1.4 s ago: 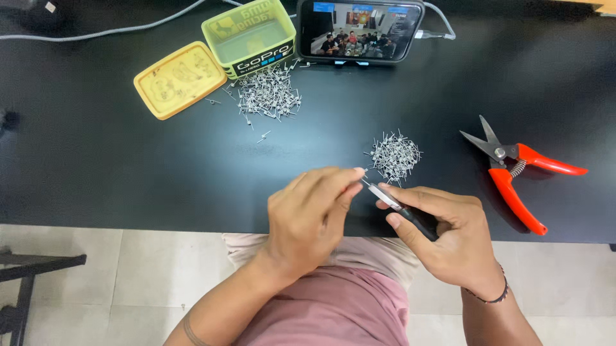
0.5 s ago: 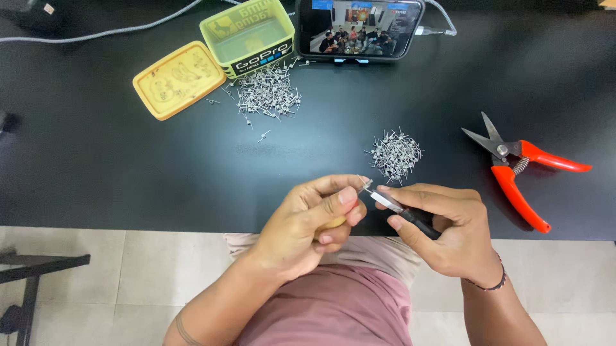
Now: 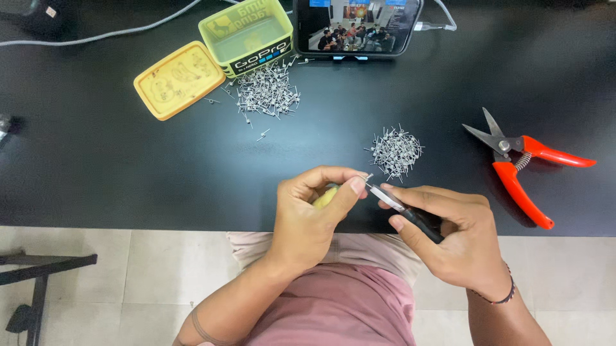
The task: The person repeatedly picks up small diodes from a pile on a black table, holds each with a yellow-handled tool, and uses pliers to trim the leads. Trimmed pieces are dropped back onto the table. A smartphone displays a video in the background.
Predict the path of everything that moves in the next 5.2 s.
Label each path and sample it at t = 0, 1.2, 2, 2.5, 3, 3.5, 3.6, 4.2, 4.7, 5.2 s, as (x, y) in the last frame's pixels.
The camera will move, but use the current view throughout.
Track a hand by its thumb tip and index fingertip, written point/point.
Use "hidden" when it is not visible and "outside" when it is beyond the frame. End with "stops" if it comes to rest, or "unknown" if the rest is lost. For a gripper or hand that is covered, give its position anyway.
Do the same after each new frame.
black-handled pliers: (405, 211) (427, 206) (449, 200) (405, 208) (401, 207) (400, 210) (400, 211) (403, 208) (398, 206) (397, 203)
yellow-handled tool: (330, 195) (289, 172) (367, 212) (318, 194) (321, 198) (318, 199) (319, 202) (313, 197) (318, 199) (320, 187)
small diode: hidden (398, 194) (403, 189) (349, 176) (357, 181) (356, 183) (351, 183) (349, 179) (354, 177) (349, 166)
left hand: (360, 182)/(364, 181) (310, 163)/(304, 139) (391, 211)/(399, 182) (347, 185)/(347, 165) (352, 190)/(355, 181) (351, 188)/(348, 199) (347, 184)/(345, 190) (341, 182)/(354, 171) (353, 193)/(356, 175) (343, 174)/(340, 162)
right hand: (391, 217)/(384, 191) (414, 201)/(403, 199) (402, 192)/(410, 190) (388, 214)/(383, 177) (379, 209)/(380, 180) (379, 215)/(380, 183) (380, 216)/(378, 183) (383, 209)/(383, 180) (375, 208)/(379, 179) (381, 208)/(377, 180)

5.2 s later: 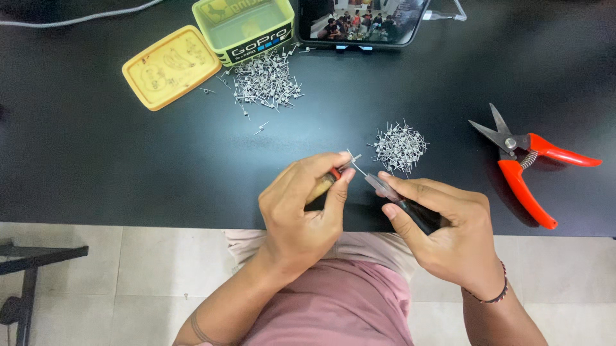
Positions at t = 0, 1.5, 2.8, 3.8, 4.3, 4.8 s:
black-handled pliers: (401, 202) (407, 210) (432, 247) (456, 231) (435, 203) (475, 201)
yellow-handled tool: (322, 185) hidden (329, 228) (281, 186) (263, 169) (325, 195)
small diode: (353, 162) (368, 182) (358, 234) hidden hidden hidden
left hand: (346, 171)/(345, 158) (357, 185)/(360, 182) (354, 236)/(350, 219) (307, 166)/(311, 167) (285, 159)/(283, 139) (349, 198)/(352, 172)
right hand: (385, 207)/(381, 178) (390, 213)/(386, 186) (407, 248)/(405, 217) (442, 218)/(445, 201) (419, 190)/(414, 191) (441, 180)/(442, 187)

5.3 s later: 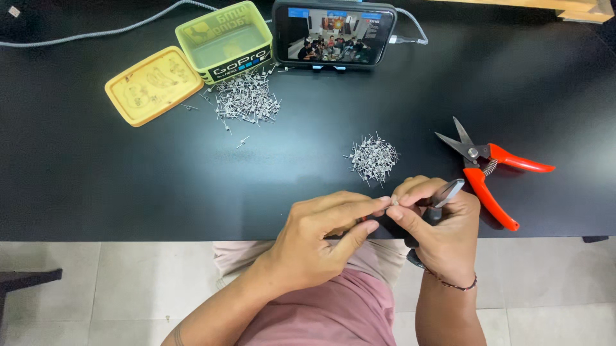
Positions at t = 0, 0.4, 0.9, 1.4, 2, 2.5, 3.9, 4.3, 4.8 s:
black-handled pliers: (434, 210) (438, 128) (388, 89) (387, 88) (389, 89) (402, 86) (381, 212) (377, 209) (375, 212)
yellow-handled tool: (357, 221) (327, 210) (293, 197) (295, 198) (293, 202) (286, 199) (293, 197) stops
small diode: (393, 201) (321, 164) (325, 178) (326, 180) (322, 190) (319, 184) (328, 178) (334, 184) (333, 184)
left hand: (374, 223)/(385, 203) (312, 178)/(322, 161) (315, 193)/(326, 177) (317, 195)/(328, 180) (320, 196)/(325, 187) (317, 190)/(322, 183) (323, 185)/(324, 177) (328, 192)/(330, 183) (328, 187)/(325, 198)
right hand: (388, 207)/(404, 206) (420, 113)/(405, 99) (392, 100)/(367, 43) (391, 99)/(368, 43) (392, 102)/(370, 44) (401, 97)/(387, 36) (363, 215)/(357, 189) (359, 214)/(357, 187) (357, 217)/(354, 188)

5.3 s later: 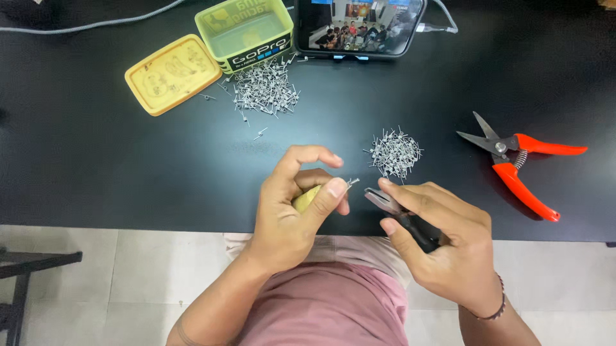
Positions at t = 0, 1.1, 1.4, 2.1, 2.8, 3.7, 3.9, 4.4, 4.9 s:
black-handled pliers: (402, 215) (391, 202) (393, 202) (395, 206) (395, 210) (450, 183) (433, 188) (419, 189) (458, 214)
yellow-handled tool: (312, 198) (318, 192) (318, 183) (321, 207) (312, 205) (258, 158) (277, 170) (313, 188) (350, 226)
small diode: (349, 183) (350, 164) (347, 163) (356, 178) (352, 184) hidden hidden hidden hidden
left hand: (339, 184)/(336, 167) (339, 174)/(346, 157) (339, 172)/(336, 158) (346, 185)/(349, 177) (343, 190)/(349, 178) (276, 145)/(246, 89) (298, 157)/(280, 113) (334, 182)/(332, 157) (382, 221)/(389, 197)
right hand: (382, 218)/(384, 184) (376, 208)/(375, 179) (379, 208)/(376, 180) (380, 211)/(376, 185) (378, 214)/(373, 189) (440, 182)/(436, 180) (418, 182)/(424, 189) (408, 182)/(408, 181) (410, 206)/(418, 206)

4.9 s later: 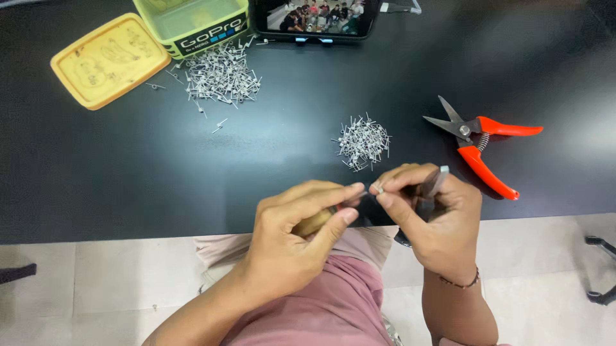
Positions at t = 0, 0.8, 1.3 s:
black-handled pliers: (427, 199) (360, 197) (360, 199)
yellow-handled tool: (320, 219) (270, 198) (271, 198)
small diode: (378, 189) (311, 173) (315, 174)
left hand: (353, 212)/(359, 186) (304, 180)/(307, 174) (306, 182)/(307, 174)
right hand: (380, 193)/(388, 193) (349, 211)/(347, 183) (342, 203)/(340, 175)

